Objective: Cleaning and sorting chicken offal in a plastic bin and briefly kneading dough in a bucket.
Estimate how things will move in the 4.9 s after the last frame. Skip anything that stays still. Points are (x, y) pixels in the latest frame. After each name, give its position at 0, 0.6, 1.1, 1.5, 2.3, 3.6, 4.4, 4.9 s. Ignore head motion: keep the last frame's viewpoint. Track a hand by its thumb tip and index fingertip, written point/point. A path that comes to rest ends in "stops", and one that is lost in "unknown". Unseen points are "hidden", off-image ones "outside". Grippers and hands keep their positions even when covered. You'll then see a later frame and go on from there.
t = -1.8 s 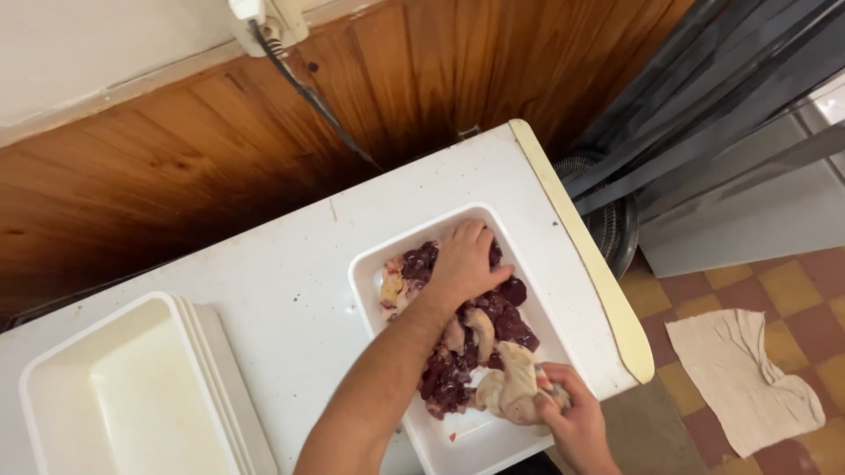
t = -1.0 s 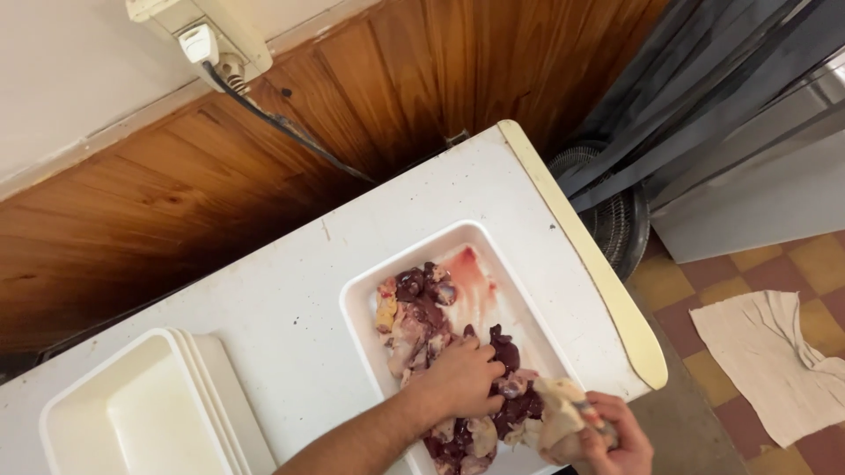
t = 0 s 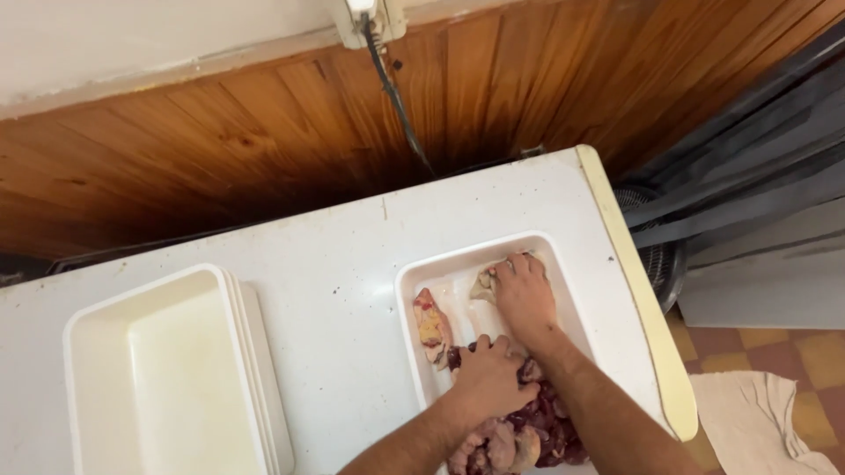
stained beige wiping cloth: (488, 281) (498, 342) (488, 302) (476, 289) (480, 319) (485, 355) (514, 334) (529, 314)
pile of raw chicken offal: (508, 416) (507, 413) (509, 418) (512, 426) (525, 428) (538, 434) (537, 438) (537, 430)
left hand: (537, 387)/(518, 367) (473, 319)/(449, 297) (503, 363)/(493, 350) (513, 392)/(498, 374) (522, 410)/(505, 390) (529, 426)/(515, 401) (526, 419)/(510, 399) (527, 418)/(511, 397)
right hand: (498, 280)/(501, 275) (492, 346)/(496, 336) (500, 300)/(494, 287) (482, 318)/(478, 287) (489, 340)/(486, 332) (478, 378)/(492, 378) (509, 346)/(516, 349) (543, 314)/(556, 292)

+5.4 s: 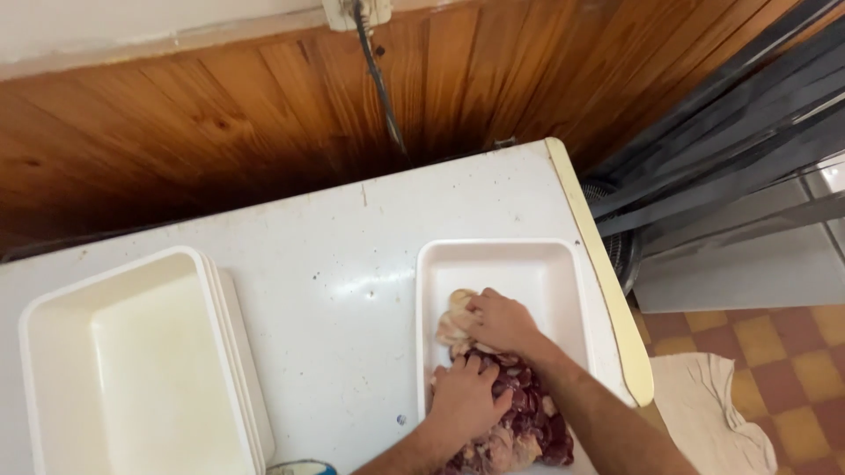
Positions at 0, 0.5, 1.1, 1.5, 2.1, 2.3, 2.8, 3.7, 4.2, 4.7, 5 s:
stained beige wiping cloth: (458, 321) (564, 322) (566, 429) (602, 454) (612, 441) (618, 410) (649, 429) (546, 366) (508, 416) stops
pile of raw chicken offal: (518, 416) (510, 397) (506, 369) (507, 344) (498, 338) (494, 334) (501, 332) (496, 327) (490, 339) stops
left hand: (512, 389)/(493, 373) (509, 472)/(513, 407) (497, 385)/(520, 338) (523, 362)/(554, 321) (520, 350)/(543, 310) (537, 339)/(560, 329) (566, 439)/(573, 432) (520, 370)/(514, 364) (483, 356)/(504, 346) (479, 373)/(516, 350) (514, 345)/(514, 339)
right hand: (464, 318)/(466, 310) (588, 322)/(567, 321) (600, 467)/(587, 439) outside/(626, 440) (643, 474)/(639, 437) (642, 449)/(643, 412) (682, 463)/(683, 434) (538, 401)/(529, 383) (506, 443)/(504, 416) (503, 460)/(495, 426) (504, 449)/(487, 426)

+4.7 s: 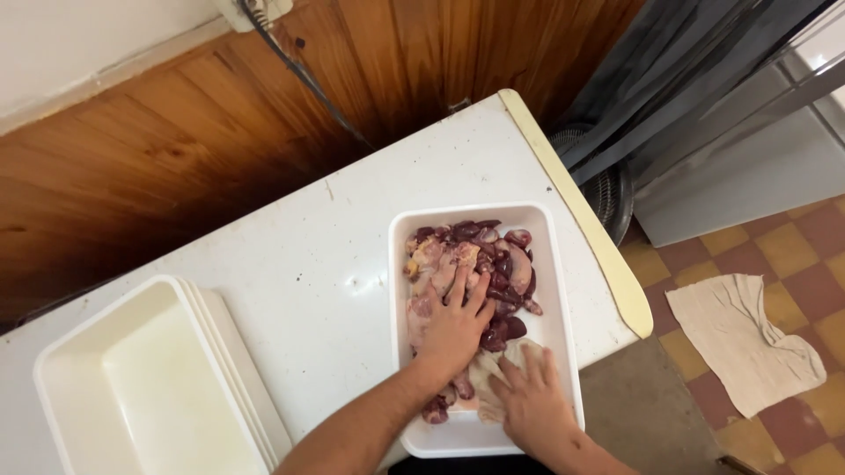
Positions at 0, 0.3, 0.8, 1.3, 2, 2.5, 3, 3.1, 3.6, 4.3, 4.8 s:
stained beige wiping cloth: (502, 372) (500, 367) (496, 367) (496, 399) (506, 394) (502, 395) (500, 394) (501, 397) (498, 393) (435, 352) (458, 383)
pile of raw chicken offal: (469, 293) (471, 292) (472, 284) (473, 292) (478, 289) (484, 302) (478, 289) (480, 293) (483, 286) (466, 287) (466, 287)
left hand: (459, 327)/(492, 299) (490, 295)/(491, 289) (475, 354)/(432, 301) (483, 364)/(429, 322) (468, 360)/(455, 324) (507, 299)/(506, 258) (475, 387)/(465, 345) (474, 383)/(471, 351) (495, 296)/(487, 249) (406, 358)/(411, 320) (420, 344)/(429, 317)
right hand: (504, 406)/(493, 377) (503, 396)/(485, 378) (491, 395)/(477, 370) (504, 423)/(491, 397) (520, 424)/(510, 397) (516, 420)/(504, 391) (516, 420)/(505, 393) (517, 420)/(507, 396) (512, 413)/(505, 389) (427, 383)/(431, 363) (457, 413)/(447, 411)

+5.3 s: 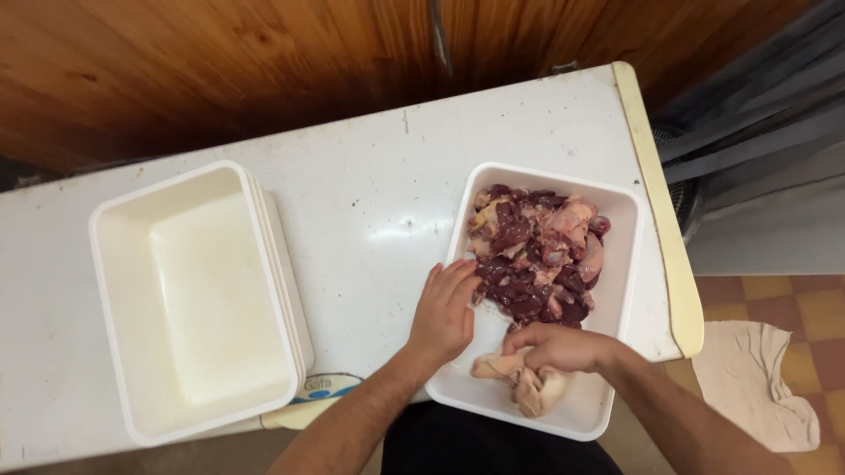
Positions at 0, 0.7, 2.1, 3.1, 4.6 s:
stained beige wiping cloth: (526, 380) (457, 363) (530, 390) (529, 348) (515, 364)
left hand: (463, 300)/(480, 279) (457, 299)/(469, 273) (454, 293)/(459, 257) (454, 295)/(461, 260) (498, 282)/(499, 244)
right hand: (532, 371)/(507, 371) (454, 360)/(447, 336) (511, 378)/(503, 365) (529, 356)/(532, 326) (503, 377)/(503, 355)

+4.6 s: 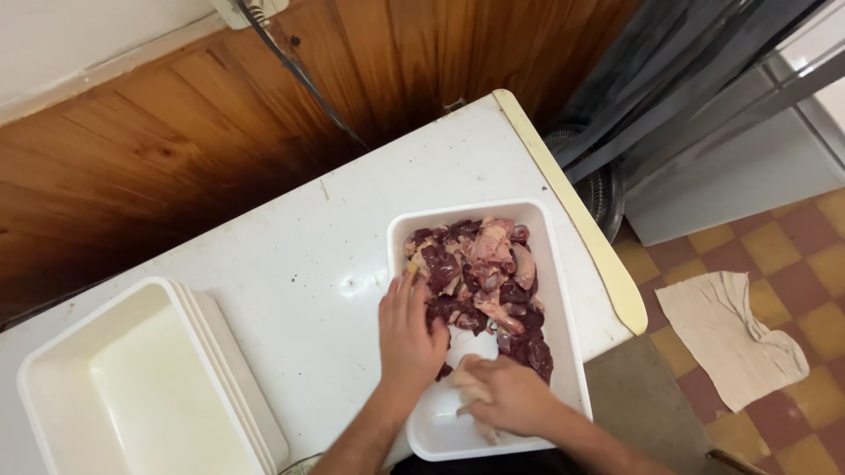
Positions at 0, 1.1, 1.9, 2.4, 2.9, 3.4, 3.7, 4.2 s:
stained beige wiping cloth: (474, 392) (622, 366) (500, 349) (319, 351) (323, 351) (341, 326) (376, 315) (401, 303)
pile of raw chicken offal: (478, 288) (485, 319) stops
left hand: (433, 318)/(424, 282) (522, 282)/(511, 236) (455, 398)/(449, 372) (341, 457)/(333, 436) (405, 379)/(385, 350) (354, 339)/(349, 320) (375, 295)/(373, 288) (426, 317)/(389, 276)
right hand: (462, 409)/(461, 386) (641, 358)/(622, 334) (501, 351)/(479, 313) (307, 367)/(320, 361) (562, 336)/(589, 316) (598, 356)/(606, 329) (563, 362)/(584, 323) (575, 352)/(575, 333)

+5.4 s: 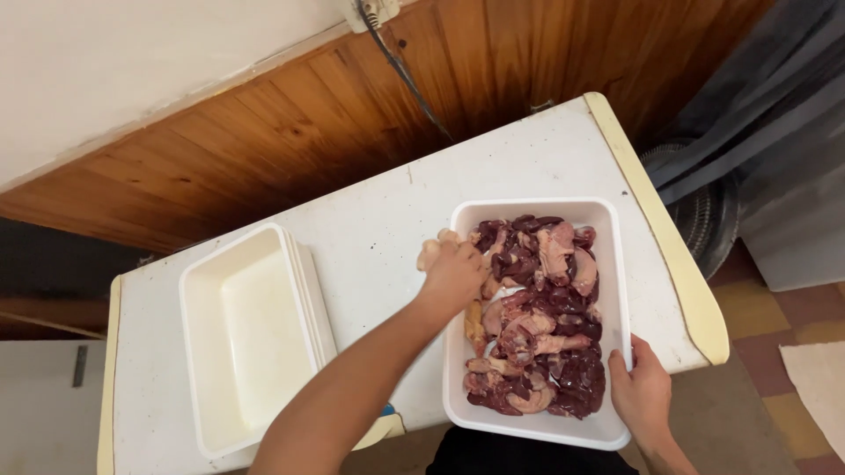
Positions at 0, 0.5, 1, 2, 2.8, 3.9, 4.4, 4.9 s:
stained beige wiping cloth: (440, 251) (450, 304) (449, 327) (433, 357) (614, 327) (527, 363) (373, 318) (373, 318)
pile of raw chicken offal: (535, 317) (535, 317) (535, 317) (535, 317) (535, 317) (535, 317) (535, 317) (559, 313)
white plastic offal bin: (536, 321) (542, 320) (539, 323) (531, 314) (541, 312) (541, 312) (486, 312) (566, 307)
left hand: (458, 297)/(471, 272) (484, 357)/(473, 351) (475, 359)/(462, 380) (428, 358)/(442, 354) (612, 327)/(623, 297) (503, 358)/(502, 334) (444, 329)/(421, 318) (484, 338)/(482, 338)
right hand: (619, 355)/(623, 341) (620, 355)/(623, 339) (616, 355)/(622, 342) (616, 356)/(620, 341) (655, 326)/(657, 308) (668, 329)/(638, 330) unknown

